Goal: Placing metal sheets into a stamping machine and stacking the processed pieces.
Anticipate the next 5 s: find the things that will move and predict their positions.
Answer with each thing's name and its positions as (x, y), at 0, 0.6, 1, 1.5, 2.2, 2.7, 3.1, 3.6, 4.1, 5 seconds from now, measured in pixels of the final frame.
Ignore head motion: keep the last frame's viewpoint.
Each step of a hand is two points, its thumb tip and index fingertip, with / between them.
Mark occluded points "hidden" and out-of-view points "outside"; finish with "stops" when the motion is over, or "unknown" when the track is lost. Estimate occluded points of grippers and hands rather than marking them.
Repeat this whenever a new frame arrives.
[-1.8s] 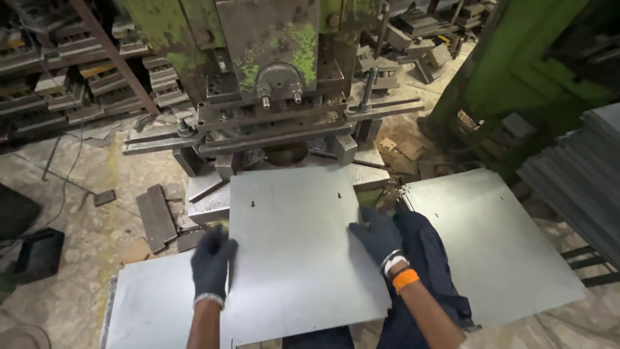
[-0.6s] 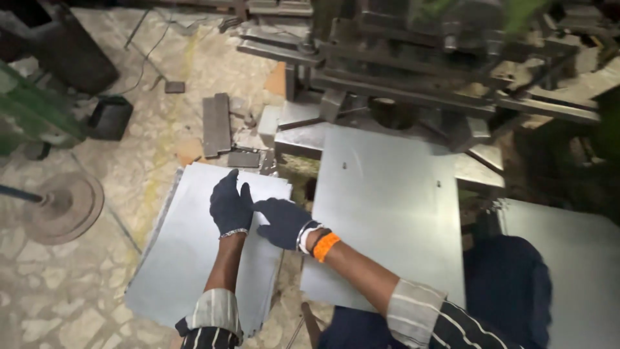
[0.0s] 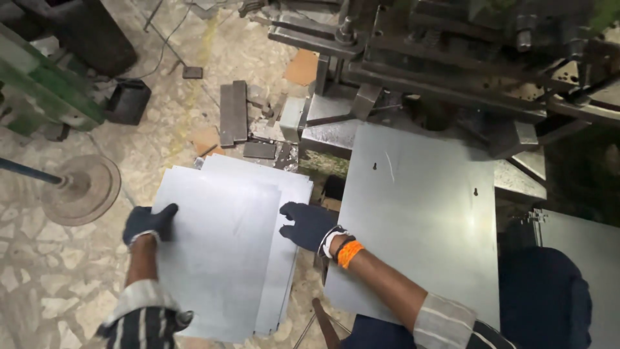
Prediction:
grey metal sheet: (215, 250) (282, 205) (426, 197) (451, 146) (443, 132) (454, 133) (444, 133) (442, 135) (429, 235) (413, 225)
grey metal sheet: (283, 238) (283, 238) (283, 238) (283, 238) (283, 238) (283, 238) (283, 238) (283, 238) (283, 238) (221, 254)
left hand: (178, 206)/(154, 214) (209, 141)/(201, 137) (361, 181)/(342, 161) (387, 120)/(381, 110) (392, 92)/(371, 89) (415, 95)/(385, 94) (400, 93)/(377, 92) (402, 94)/(378, 93) (374, 206)/(367, 181) (277, 190)/(265, 172)
right hand: (281, 231)/(282, 212) (354, 206)/(369, 180) (503, 207)/(520, 189) (524, 141)/(533, 130) (517, 122)/(520, 117) (528, 120)/(528, 114) (517, 121)/(516, 117) (517, 124)/(518, 117) (510, 239)/(509, 214) (288, 216)/(286, 208)

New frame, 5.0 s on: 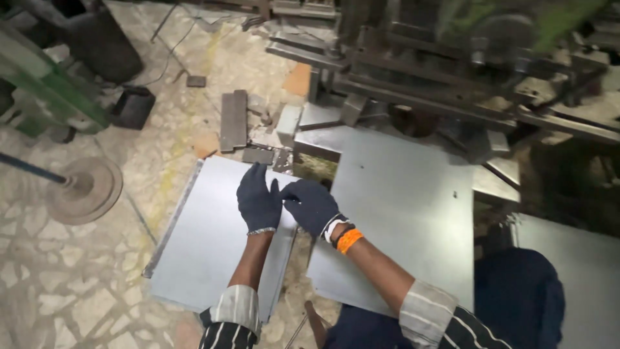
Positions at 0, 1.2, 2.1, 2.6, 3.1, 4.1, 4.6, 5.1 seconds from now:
grey metal sheet: (221, 238) (234, 233) (229, 232) (227, 223) (228, 225) (232, 223) (228, 230) (414, 205)
left hand: (274, 182)/(264, 164) (197, 188)/(173, 191) (200, 193)/(179, 205) (153, 173)/(142, 146) (195, 179)/(162, 191) (175, 166)/(159, 185) (163, 163)/(155, 179) (320, 156)/(316, 151)
right hand: (284, 203)/(283, 197) (280, 209)/(280, 203) (277, 214)/(277, 207) (279, 208)/(275, 203) (280, 213)/(277, 206) (283, 213)/(292, 214) (278, 214)/(292, 197) (479, 194)/(493, 181)

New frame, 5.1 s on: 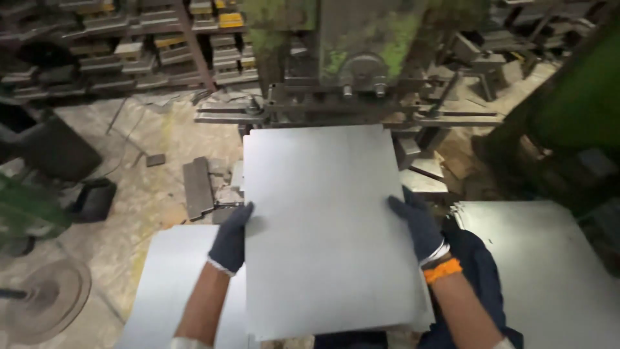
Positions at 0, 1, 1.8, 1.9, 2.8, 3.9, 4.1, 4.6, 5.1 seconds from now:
grey metal sheet: (327, 225) (348, 161) (343, 164) (343, 163) (340, 163) (345, 265) stops
grey metal sheet: (179, 291) (179, 291) (179, 291) (179, 291) (179, 291) (205, 300) (206, 308) (195, 281) (330, 222)
left hand: (248, 205)/(249, 202) (298, 152)/(289, 148) (299, 150)/(288, 149) (299, 149)/(285, 147) (297, 146)/(279, 143) (189, 266)/(152, 273) (166, 278)/(116, 293) (117, 254)/(118, 276) (272, 231)/(276, 224)
right hand: (381, 200)/(395, 186) (398, 137)/(402, 130) (398, 143)/(405, 139) (399, 143)/(406, 139) (392, 144)/(398, 130) (225, 261)/(220, 253) (241, 264)/(235, 257) (229, 264)/(245, 242) (389, 209)/(389, 194)

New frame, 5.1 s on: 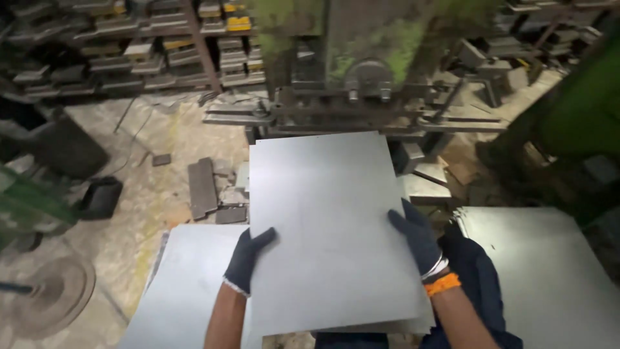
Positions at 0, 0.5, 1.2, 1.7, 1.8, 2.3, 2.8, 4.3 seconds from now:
grey metal sheet: (331, 228) (352, 175) (352, 168) (349, 170) (349, 171) (348, 172) (343, 245) (361, 268)
grey metal sheet: (189, 291) (189, 291) (189, 291) (189, 291) (189, 291) (189, 291) (189, 291) (218, 265)
left hand: (271, 235)/(275, 228) (313, 162)/(298, 162) (309, 154)/(290, 157) (307, 155)/(289, 158) (305, 155)/(288, 158) (306, 155)/(291, 154) (298, 222)/(284, 212) (144, 243)/(146, 253)
right hand: (393, 217)/(393, 201) (401, 161)/(409, 154) (398, 150)/(403, 144) (398, 150)/(401, 146) (398, 151)/(401, 147) (396, 152)/(400, 145) (400, 219)/(403, 215) (291, 251)/(277, 244)

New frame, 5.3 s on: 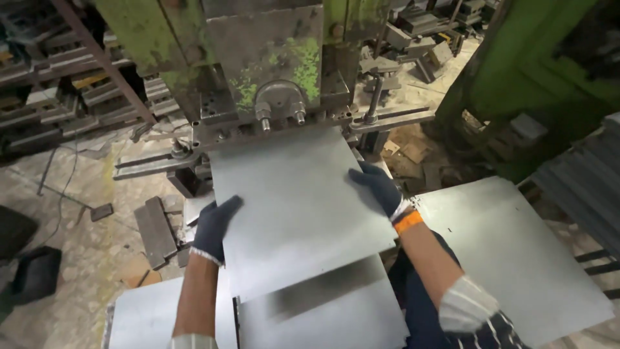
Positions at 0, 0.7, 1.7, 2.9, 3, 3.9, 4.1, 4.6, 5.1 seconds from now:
grey metal sheet: (295, 207) (292, 190) (292, 191) (302, 262) (308, 263) (324, 308) stops
grey metal sheet: (160, 320) (160, 320) (160, 320) outside outside outside outside (158, 305) (298, 222)
left hand: (227, 202)/(232, 198) (243, 186)/(233, 191) (239, 185)/(231, 186) (134, 347)/outside (142, 342)/(114, 344) outside outside (78, 317)/(88, 305) (227, 239)/(226, 225)
right hand: (342, 173)/(346, 162) (338, 158)/(346, 148) (339, 160)/(343, 154) (357, 242)/(358, 225) (363, 241)/(361, 224) outside/(177, 346) outside/(160, 344) (246, 279)/(247, 256) (359, 192)/(351, 181)

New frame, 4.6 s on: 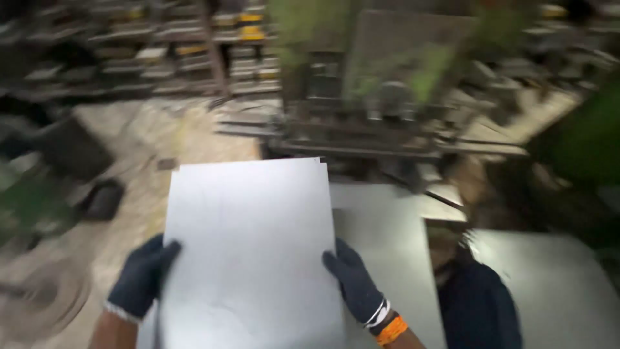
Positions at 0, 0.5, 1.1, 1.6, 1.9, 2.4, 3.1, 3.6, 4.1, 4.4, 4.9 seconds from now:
grey metal sheet: (250, 257) (382, 218) (380, 201) (378, 202) (379, 190) (374, 190) (368, 195) (372, 198) (365, 260) (341, 268) (341, 268)
grey metal sheet: hidden (239, 271) (239, 271) (239, 271) (239, 271) (239, 271) (239, 271) (239, 271) (239, 271) (187, 321) (166, 333)
left hand: (172, 249)/(177, 242) (306, 217)/(302, 205) (316, 189)/(312, 182) (322, 187)/(314, 181) (334, 176)/(322, 168) (335, 172)/(319, 171) (330, 172)/(311, 174) (332, 174)/(312, 176) (272, 236)/(256, 223) (223, 261)/(194, 247) (118, 307)/(105, 329)
right hand: (326, 258)/(325, 238) (448, 205)/(438, 193) (440, 180)/(442, 173) (432, 198)/(442, 184) (427, 177)/(433, 163) (424, 173)/(428, 165) (420, 174)/(423, 170) (424, 180)/(428, 168) (405, 253)/(427, 229) (313, 266)/(313, 232) (294, 284)/(288, 261)

